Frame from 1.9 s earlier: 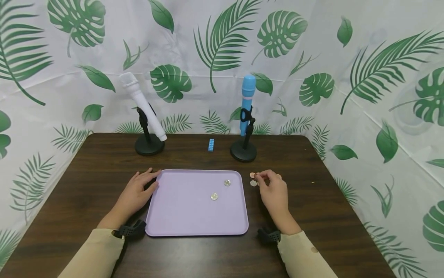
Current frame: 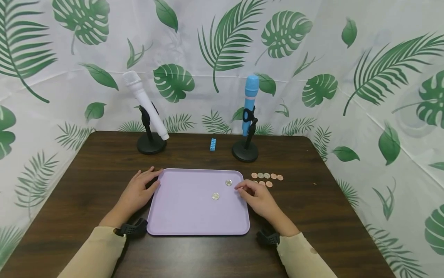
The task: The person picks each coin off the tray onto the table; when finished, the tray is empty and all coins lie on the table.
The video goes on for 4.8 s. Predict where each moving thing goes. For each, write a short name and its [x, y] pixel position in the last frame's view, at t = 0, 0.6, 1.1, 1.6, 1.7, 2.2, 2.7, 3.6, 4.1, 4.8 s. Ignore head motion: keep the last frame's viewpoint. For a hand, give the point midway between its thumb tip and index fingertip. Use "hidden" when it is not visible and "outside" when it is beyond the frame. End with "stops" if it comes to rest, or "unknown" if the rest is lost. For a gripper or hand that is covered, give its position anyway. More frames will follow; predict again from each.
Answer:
silver coin: [228, 182] [231, 195] [233, 198] [235, 190] [237, 188] [258, 186] [277, 183] stops
right hand: [239, 190] [234, 196] [236, 199] [239, 192] [240, 189] [272, 176] [282, 180] [281, 181] [273, 176] [229, 202]

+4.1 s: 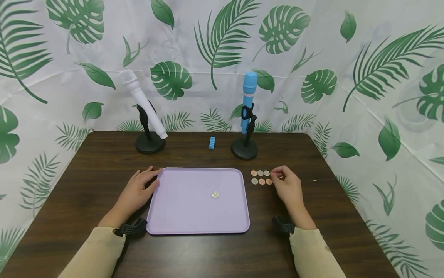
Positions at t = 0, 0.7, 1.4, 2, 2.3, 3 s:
silver coin: [215, 195] [215, 195] [218, 199] [235, 202] [252, 194] [289, 177]
right hand: [273, 173] [229, 200] [226, 207] [236, 205] [237, 204] [291, 177]

